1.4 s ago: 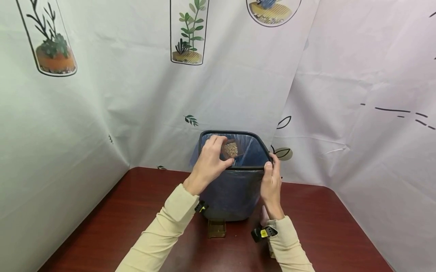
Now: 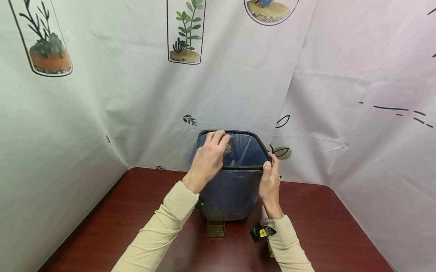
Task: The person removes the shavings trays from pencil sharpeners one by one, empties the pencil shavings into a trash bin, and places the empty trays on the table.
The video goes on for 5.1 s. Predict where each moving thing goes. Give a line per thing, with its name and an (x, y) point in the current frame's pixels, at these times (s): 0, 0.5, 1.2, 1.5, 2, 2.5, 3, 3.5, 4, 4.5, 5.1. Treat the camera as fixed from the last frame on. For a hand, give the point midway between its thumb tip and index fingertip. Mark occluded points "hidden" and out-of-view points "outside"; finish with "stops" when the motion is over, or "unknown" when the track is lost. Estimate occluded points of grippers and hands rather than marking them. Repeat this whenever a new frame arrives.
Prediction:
clear pinkish shavings tray: (228, 144) (228, 144) (230, 144) (231, 144) (233, 145) (229, 143) (226, 147) (229, 151) (237, 155) (244, 164) (248, 171)
left hand: (221, 144) (221, 145) (227, 146) (229, 148) (227, 148) (222, 146) (223, 150) (225, 153) (229, 156) (235, 165) (237, 172)

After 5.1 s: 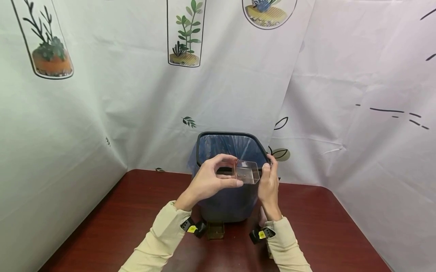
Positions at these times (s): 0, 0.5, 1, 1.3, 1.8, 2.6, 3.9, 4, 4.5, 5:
clear pinkish shavings tray: (247, 172) (248, 178) (249, 184) (249, 188) (248, 194) (243, 208) (241, 222) (241, 223) (241, 227) (240, 230)
left hand: (236, 172) (237, 178) (239, 185) (240, 188) (238, 195) (236, 209) (235, 224) (236, 226) (236, 229) (235, 231)

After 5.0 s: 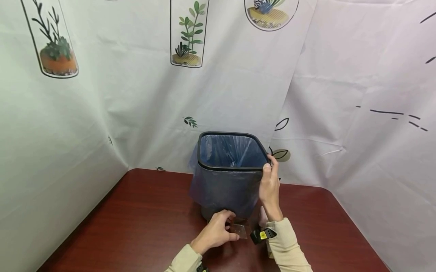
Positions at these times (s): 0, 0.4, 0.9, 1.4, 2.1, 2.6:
left hand: (236, 230) (236, 230) (235, 233) (235, 235) (234, 236) (232, 239)

